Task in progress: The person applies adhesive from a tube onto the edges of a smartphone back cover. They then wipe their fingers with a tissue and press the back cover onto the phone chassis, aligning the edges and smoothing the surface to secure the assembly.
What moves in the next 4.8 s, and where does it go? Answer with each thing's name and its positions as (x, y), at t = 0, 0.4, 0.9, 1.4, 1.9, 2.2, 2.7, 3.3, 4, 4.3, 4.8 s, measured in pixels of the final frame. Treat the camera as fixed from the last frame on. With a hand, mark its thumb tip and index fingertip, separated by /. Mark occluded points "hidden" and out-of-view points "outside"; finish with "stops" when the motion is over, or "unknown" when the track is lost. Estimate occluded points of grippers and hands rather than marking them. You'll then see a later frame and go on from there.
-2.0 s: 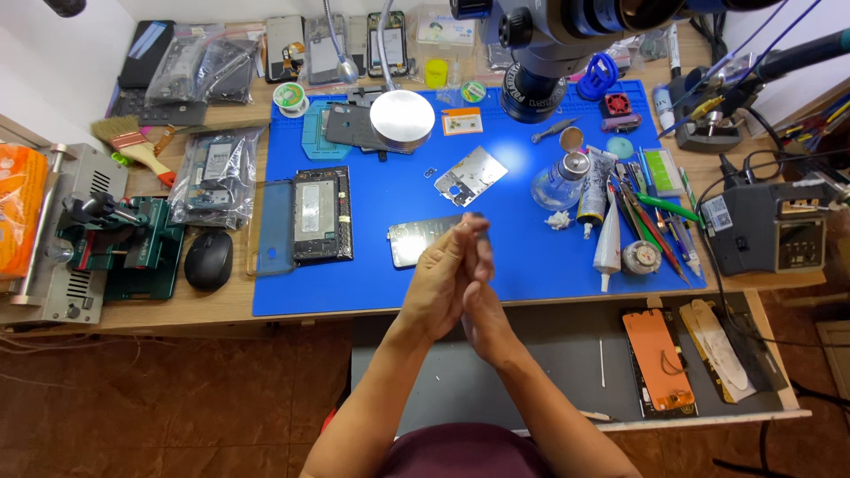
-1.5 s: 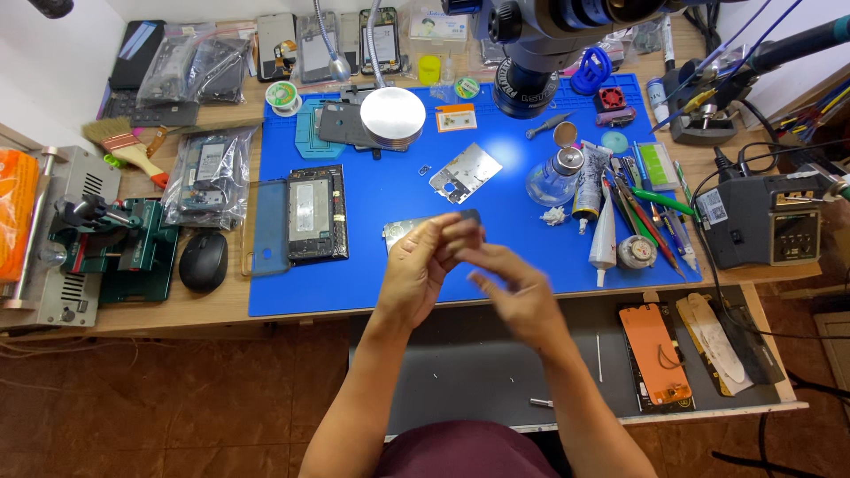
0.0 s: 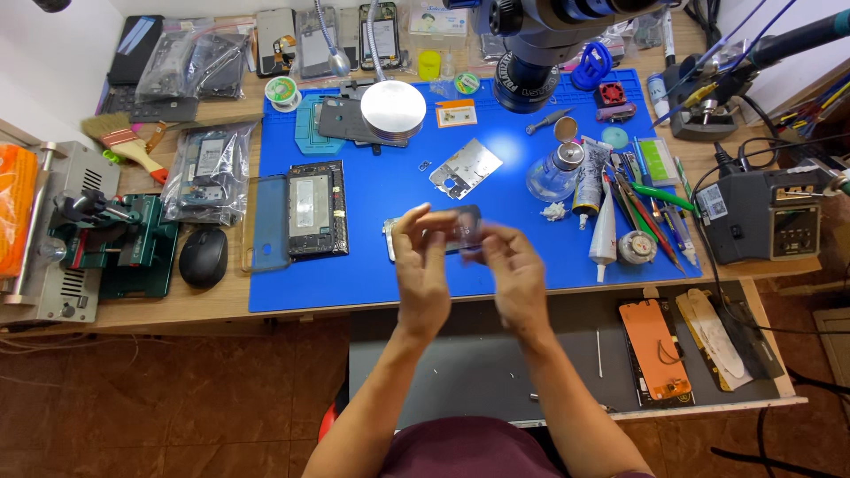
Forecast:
black smartphone chassis with screen: (433, 232) (433, 232) (419, 234) (430, 230) (436, 230) (437, 229) (432, 231) (425, 233) (422, 242) (432, 224) (420, 193)
left hand: (440, 233)/(430, 204) (418, 225)/(407, 193) (383, 231)/(386, 225) (391, 236)/(391, 230) (419, 238)/(412, 204) (422, 243)/(414, 201) (415, 250)/(400, 196) (409, 247)/(391, 199) (409, 254)/(388, 209) (386, 229)/(355, 196) (424, 208)/(428, 203)
right hand: (489, 237)/(476, 229) (503, 255)/(445, 207) (431, 223)/(433, 221) (479, 197)/(492, 205) (504, 212)/(514, 218) (515, 211)/(525, 235) (443, 235)/(432, 195) (436, 248)/(432, 199) (438, 245)/(418, 209) (442, 226)/(430, 174) (436, 186)/(454, 150)

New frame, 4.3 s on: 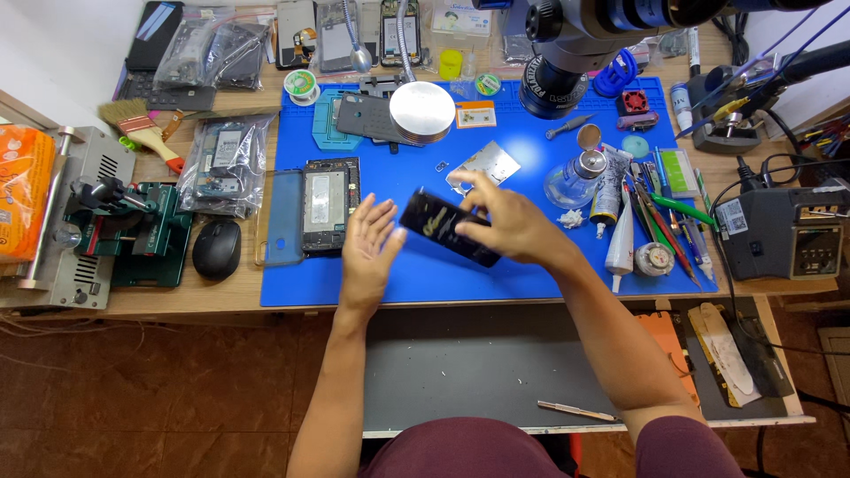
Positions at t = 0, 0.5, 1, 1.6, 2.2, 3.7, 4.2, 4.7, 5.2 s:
black smartphone chassis with screen: (450, 227) (439, 195) (424, 194) (425, 199) (431, 212) (452, 244) (449, 244) (449, 239) (431, 230)
left hand: (405, 231)/(373, 195) (443, 210)/(447, 205) (419, 206)/(428, 190) (425, 212)/(432, 201) (450, 240)/(462, 227) (466, 269)/(481, 252) (465, 268)/(482, 251) (457, 255)/(463, 262) (449, 255)/(462, 233)
right hand: (460, 230)/(450, 176) (455, 188)/(474, 152) (447, 241)/(441, 199) (446, 231)/(440, 211) (474, 203)/(472, 178) (482, 192)/(476, 147) (477, 191)/(473, 154) (479, 205)/(476, 153) (469, 180)/(477, 153)

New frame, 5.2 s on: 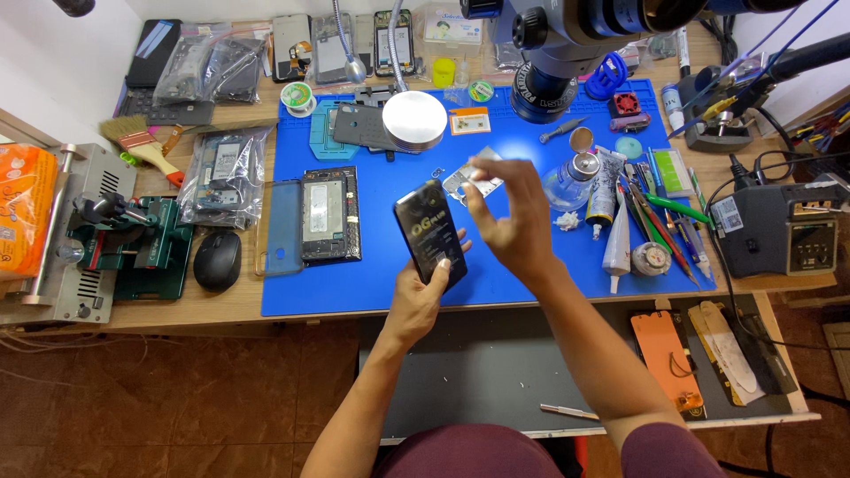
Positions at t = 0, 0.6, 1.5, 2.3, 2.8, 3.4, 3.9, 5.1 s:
black smartphone chassis with screen: (430, 235) (437, 211) (444, 241) (409, 235) (409, 236) (434, 239) stops
tiny dark phone bracket: (437, 173) (437, 173) (437, 173) (437, 173) (433, 172) (408, 194) hidden hidden
left hand: (449, 260)/(462, 238) (479, 263)/(423, 191) (449, 248)/(449, 226) (417, 233)/(413, 219) (418, 236)/(412, 219) (440, 237)/(428, 215) (439, 229)/(426, 205) (446, 237)/(432, 211)
right hand: (466, 185)/(474, 159) (433, 245)/(476, 183) (462, 231)/(477, 194) (460, 171)/(454, 148) (448, 171)/(446, 162) (427, 195)/(421, 179) (402, 207)/(396, 196) (416, 206)/(410, 156)

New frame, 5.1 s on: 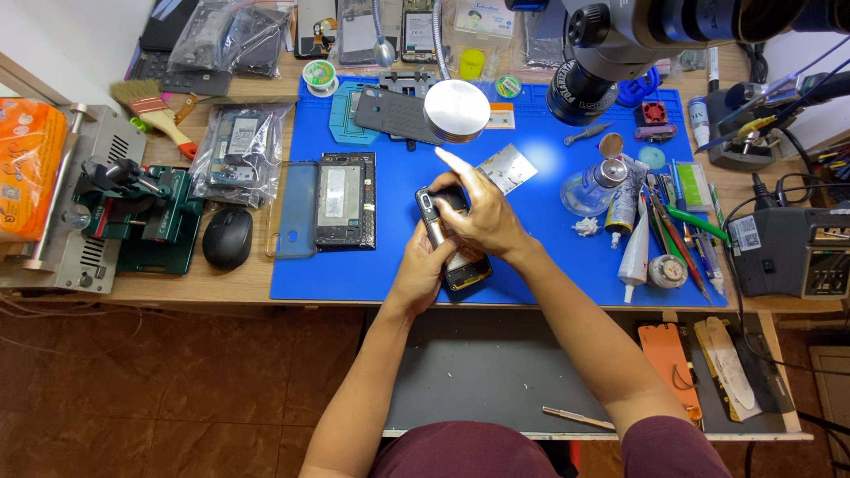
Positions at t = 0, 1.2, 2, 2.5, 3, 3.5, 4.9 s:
black smartphone chassis with screen: (453, 236) (446, 232) (425, 229) (426, 228) (432, 230) (433, 228) (459, 236)
dark phone back cover: (398, 116) (402, 116) (514, 238) (507, 231) (502, 227) (539, 213) (461, 232)
left hand: (465, 234)/(452, 206) (458, 232)/(444, 209) (432, 233)/(426, 209) (433, 233)/(426, 208) (441, 227)/(432, 206) (440, 234)/(433, 208) (408, 222)/(461, 211)
right hand: (439, 200)/(439, 149) (442, 148)/(451, 110) (536, 275)/(588, 227) (566, 242)/(528, 243) (559, 237)/(522, 244) (572, 236)/(544, 229) (467, 281)/(473, 245)

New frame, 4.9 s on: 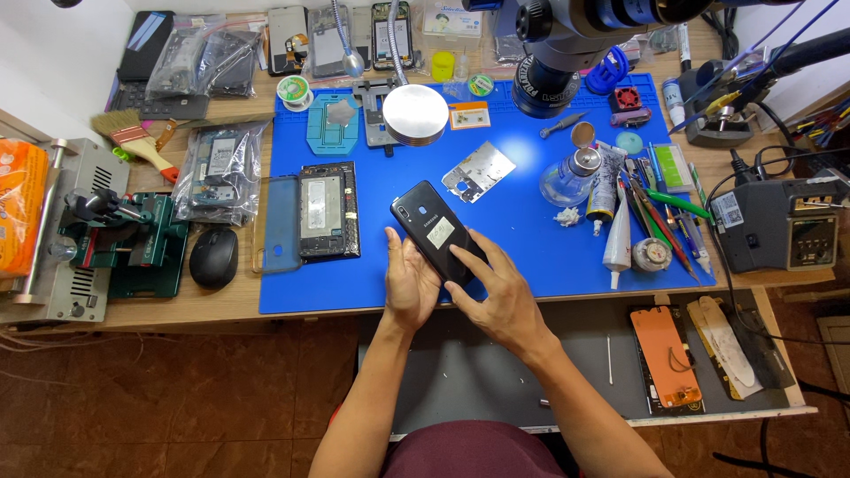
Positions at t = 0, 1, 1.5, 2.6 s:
left hand: (385, 229)/(438, 213) (396, 216)/(432, 193) (393, 214)/(418, 190) (449, 231)/(445, 212)
right hand: (448, 282)/(450, 246) (439, 238)/(437, 194) (432, 237)/(428, 191) (465, 242)/(475, 207)

